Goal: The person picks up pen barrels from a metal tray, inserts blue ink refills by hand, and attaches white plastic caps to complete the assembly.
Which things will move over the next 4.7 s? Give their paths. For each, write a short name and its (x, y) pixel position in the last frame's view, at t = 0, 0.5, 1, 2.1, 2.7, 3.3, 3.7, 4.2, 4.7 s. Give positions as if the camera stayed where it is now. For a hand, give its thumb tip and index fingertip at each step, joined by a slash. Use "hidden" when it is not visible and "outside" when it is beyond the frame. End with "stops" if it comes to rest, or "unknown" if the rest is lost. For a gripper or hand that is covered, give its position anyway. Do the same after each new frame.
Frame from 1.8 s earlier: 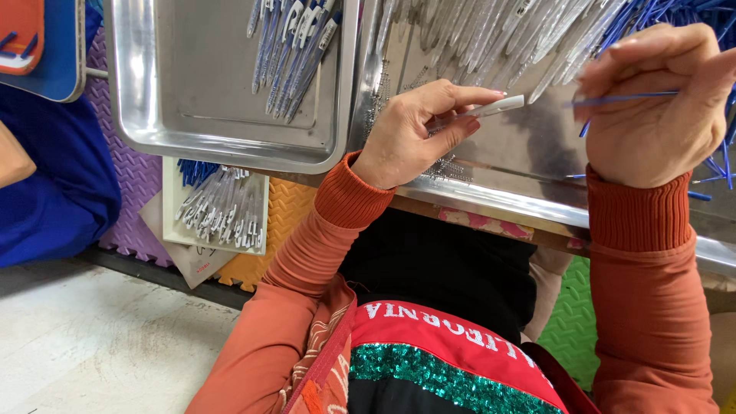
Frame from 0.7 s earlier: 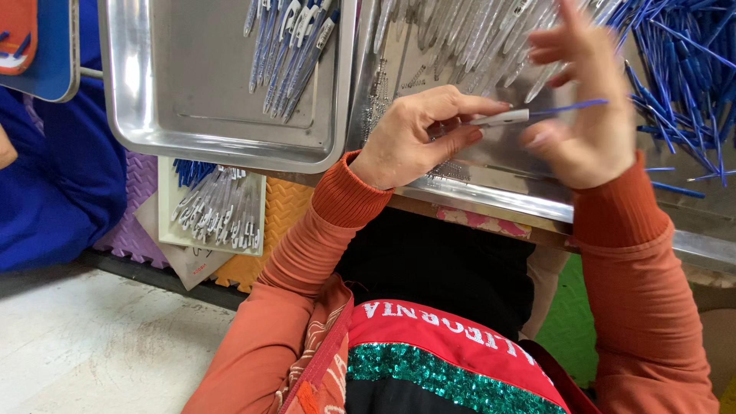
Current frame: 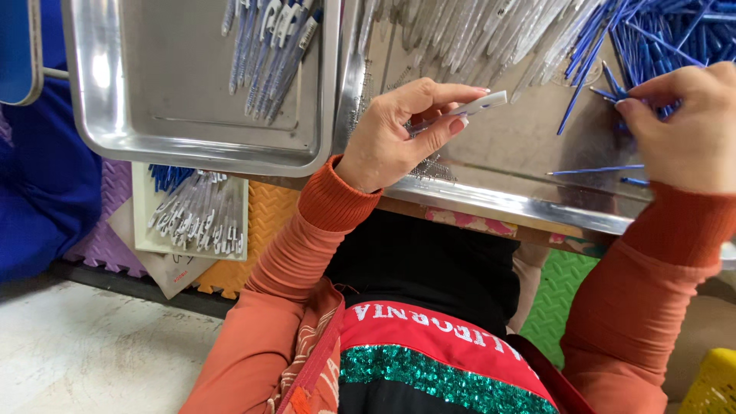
clear pen barrel with white clip: (458, 113) (453, 106) (449, 94) (451, 102) (451, 97) (470, 85) (470, 87) (465, 91) (471, 102)
short blue pen plunger: (615, 84) (601, 43) (531, 59) (528, 54) (498, 71) (522, 51) (517, 58) hidden hidden
left hand: (463, 122)/(479, 96) (459, 117)/(474, 90) (454, 106)/(466, 76) (457, 112)/(471, 82) (455, 107)/(465, 76) (453, 109)/(464, 81) (452, 111)/(464, 86) (451, 105)/(467, 92) (460, 122)/(471, 102)
right hand: (621, 104)/(634, 94) (624, 9)/outside (531, 43)/(531, 20) (538, 35)/(558, 30) (509, 52)/(520, 62) (537, 34)/(539, 42) (518, 47)/(525, 58) (515, 54)/(520, 58) (518, 54)/(520, 57)

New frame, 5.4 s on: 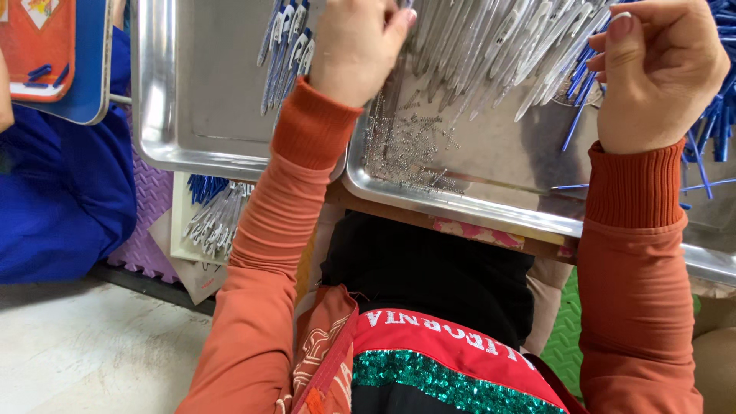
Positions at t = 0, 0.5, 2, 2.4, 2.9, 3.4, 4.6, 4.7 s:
clear pen barrel with white clip: (405, 7) (299, 23) hidden hidden hidden hidden hidden hidden
thin blue ink refill: hidden hidden hidden (601, 52) (630, 29) (608, 47) (484, 83) (484, 81)
left hand: (412, 12)/(398, 43) (304, 23)/(292, 25) (455, 102)/(480, 57) (457, 106)/(483, 60) (466, 91)/(482, 54) (456, 81)/(475, 58) (466, 90)/(488, 66) (467, 90)/(486, 65)
right hand: (629, 7)/(623, 16) (661, 8)/(651, 20) (656, 24)/(663, 36) (619, 39)/(633, 60) (635, 28)/(653, 31) (681, 47)/(671, 44) (695, 29)/(688, 23) (711, 27)/(705, 16)

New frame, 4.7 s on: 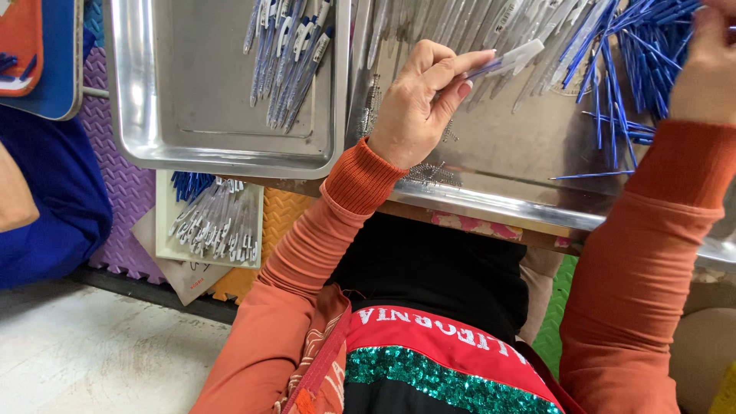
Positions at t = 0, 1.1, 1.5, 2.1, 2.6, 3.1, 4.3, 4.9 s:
clear pen barrel with white clip: (492, 66) (488, 67) (487, 67) (488, 73) (490, 75) (488, 65) (492, 72) (499, 83)
short blue pen plunger: hidden (556, 45) (582, 29) (576, 32) (565, 35) (650, 30) hidden hidden
left hand: (464, 79)/(485, 53) (462, 84)/(486, 53) (460, 86)/(485, 55) (466, 88)/(491, 63) (471, 92)/(492, 68) (465, 82)/(485, 58) (469, 84)/(489, 65) (474, 97)/(496, 80)
right hand: (706, 14)/(700, 3) (556, 49)/(555, 7) (586, 25)/(609, 1) (574, 29)/(599, 8) (573, 26)/(573, 14) (695, 8)/(648, 17) (583, 38)/(581, 30) (616, 16)/(629, 24)

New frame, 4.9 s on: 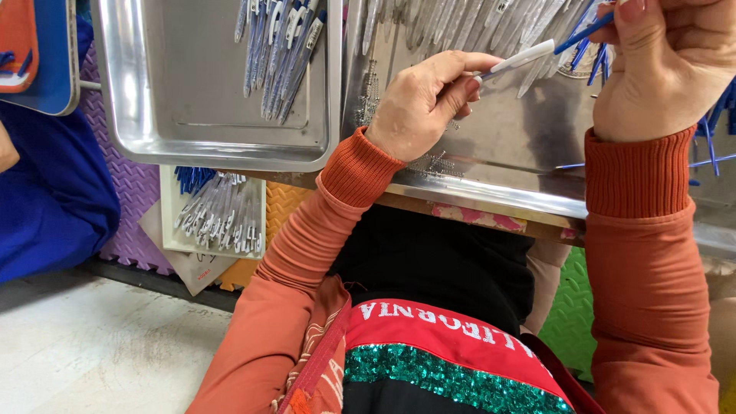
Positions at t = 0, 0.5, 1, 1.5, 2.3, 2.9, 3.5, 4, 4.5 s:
clear pen barrel with white clip: (501, 67) (503, 67) (499, 64) (495, 69) (491, 72) (499, 65) (496, 73) (283, 39) (213, 78)
short blue pen plunger: (585, 32) (589, 30) (569, 19) (559, 28) (542, 41) (554, 30) (542, 43) (370, 31) (197, 20)
left hand: (475, 82)/(499, 63) (476, 82)/(498, 65) (474, 82)/(494, 61) (472, 83)/(492, 66) (475, 86)/(492, 69) (478, 82)/(495, 68) (482, 89)/(494, 80) (275, 56)/(273, 44) (487, 26)/outside
right hand: outside outside (593, 3)/(595, 9) (582, 4)/(584, 16) (538, 27)/(550, 39) (555, 11)/(562, 26) (551, 26)/(553, 36) (616, 0)/(610, 14) outside

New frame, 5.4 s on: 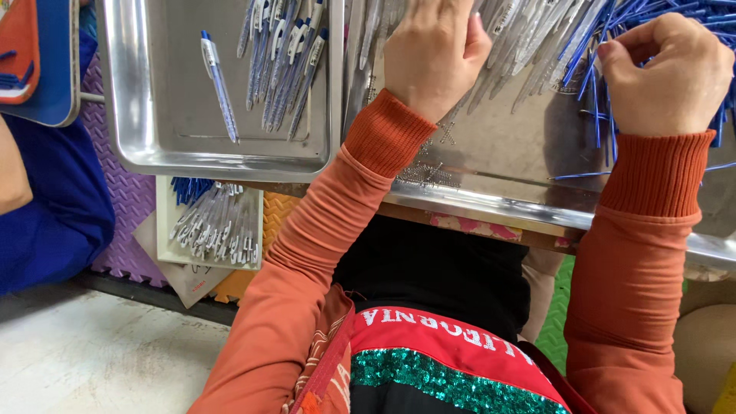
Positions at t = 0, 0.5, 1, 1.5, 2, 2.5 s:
clear pen barrel with white clip: hidden hidden hidden (444, 42) (453, 69) (458, 87)
left hand: (471, 17)/outside (457, 1)/(429, 45) (468, 16)/(434, 58) (443, 43)/(457, 39) (436, 96)/(445, 64) (451, 110)/(459, 95)
right hand: (605, 38)/(619, 52) (446, 150)/(462, 131) (462, 147)/(449, 135) (475, 147)/(458, 146) (466, 130)/(453, 131) (473, 114)/(467, 104)

